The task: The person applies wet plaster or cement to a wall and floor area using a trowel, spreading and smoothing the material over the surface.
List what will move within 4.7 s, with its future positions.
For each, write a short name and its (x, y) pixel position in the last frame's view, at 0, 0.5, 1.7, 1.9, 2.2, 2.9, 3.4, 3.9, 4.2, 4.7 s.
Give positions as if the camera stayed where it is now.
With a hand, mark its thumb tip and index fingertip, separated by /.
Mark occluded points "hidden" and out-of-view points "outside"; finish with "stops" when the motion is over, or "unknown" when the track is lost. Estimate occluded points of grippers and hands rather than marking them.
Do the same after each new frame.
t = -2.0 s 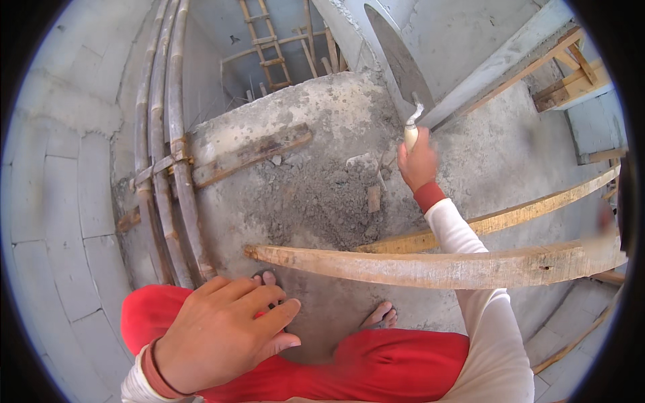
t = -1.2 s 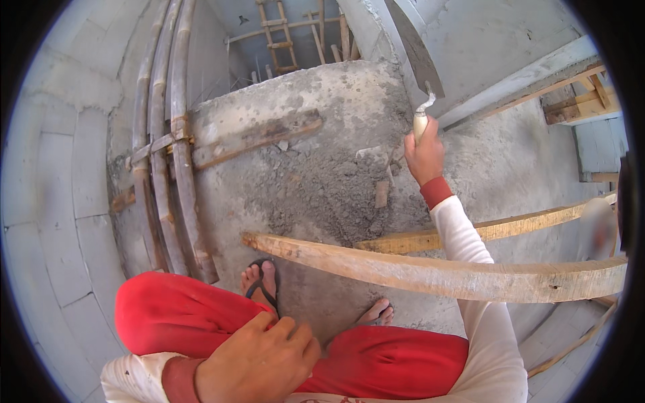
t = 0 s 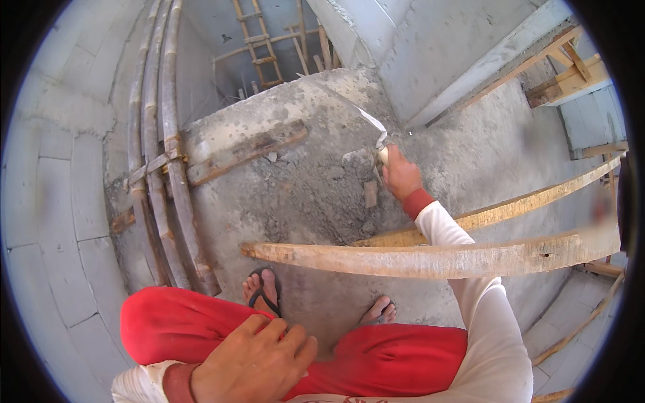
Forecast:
steel trowel with cream handle: (371, 120) (387, 112) (397, 79) (382, 106) (408, 90) (404, 90) (391, 110) (366, 115) (381, 111) (342, 152)
right hand: (385, 165)/(393, 151) (395, 159)/(403, 145) (385, 141)/(398, 130) (387, 146)/(397, 138) (396, 145)/(405, 135) (389, 149)/(397, 141) (391, 151)/(399, 143) (384, 152)/(390, 139) (393, 154)/(401, 140) (384, 173)/(382, 156)

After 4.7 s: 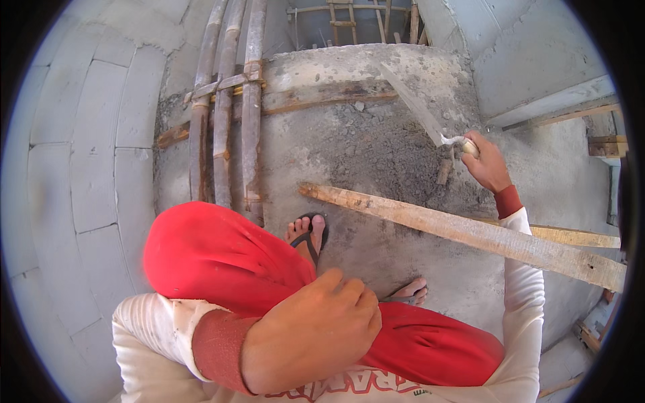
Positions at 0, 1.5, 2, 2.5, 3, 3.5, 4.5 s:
steel trowel with cream handle: (428, 123) (404, 167) (362, 151) (342, 171) (376, 173) (365, 145) (370, 168)
right hand: (462, 155)/(463, 140) (427, 190)/(433, 190) (388, 173)/(399, 172) (372, 175)/(378, 172) (397, 190)/(404, 191) (389, 165)/(395, 182) (399, 187)/(406, 193)

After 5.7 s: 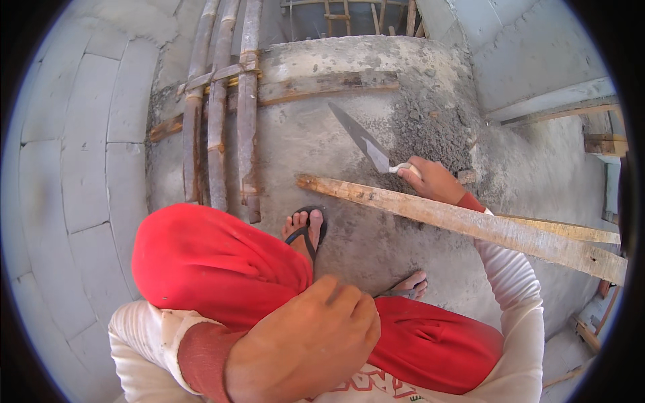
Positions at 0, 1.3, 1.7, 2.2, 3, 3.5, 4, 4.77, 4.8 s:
steel trowel with cream handle: (373, 151) (438, 190) (440, 206) (443, 191) (395, 198) (397, 193) (431, 159) (460, 125) (455, 133)
left hand: (351, 346)/(369, 316) (369, 315)/(379, 289) (377, 302)/(386, 277) (378, 307)/(389, 280) (365, 325)/(383, 294) (366, 326)/(384, 293) (364, 334)/(380, 304) (356, 339)/(377, 312) (355, 339)/(376, 311)
right hand: (406, 170)/(417, 173) (463, 189)/(472, 178) (467, 203)/(469, 193) (468, 191)/(473, 179) (424, 205)/(428, 197) (424, 198)/(429, 193) (454, 182)/(459, 181) (475, 149)/(477, 161) (471, 154)/(473, 165)

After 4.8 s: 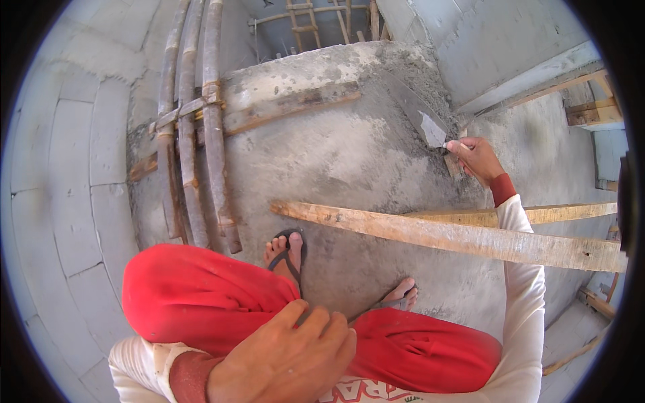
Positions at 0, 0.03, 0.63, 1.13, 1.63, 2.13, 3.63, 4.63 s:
steel trowel with cream handle: (428, 125) (423, 135) (420, 144) (420, 148) (412, 149) (419, 165) (428, 184) (444, 206)
left hand: (329, 362)/(348, 334) (328, 362)/(347, 334) (319, 363)/(337, 336) (321, 362)/(338, 336) (316, 364)/(337, 337) (309, 361)/(332, 335) (330, 373)/(366, 345) (325, 386)/(359, 365)
right hand: (446, 148)/(451, 159) (442, 154)/(448, 165) (438, 165)/(450, 177) (439, 171)/(450, 174) (435, 168)/(448, 165) (445, 183)/(457, 187) (388, 186)/(398, 194) (410, 182)/(413, 191)

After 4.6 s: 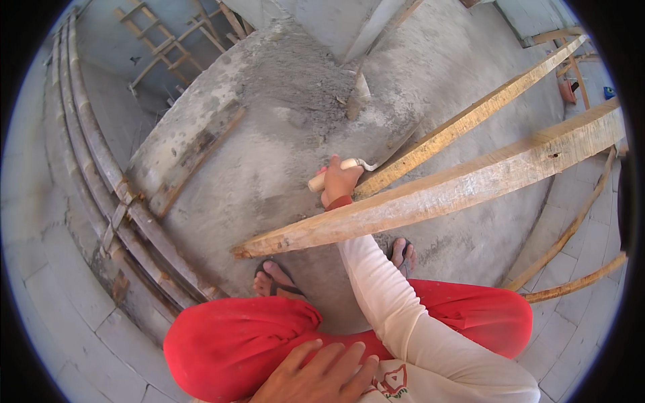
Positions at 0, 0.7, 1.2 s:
steel trowel with cream handle: (380, 156) (361, 122) (334, 140)
small brown block scrap: (354, 109) (346, 107) (302, 126)
right hand: (335, 155)/(344, 160) (331, 156)/(336, 155) (317, 185)/(323, 181)

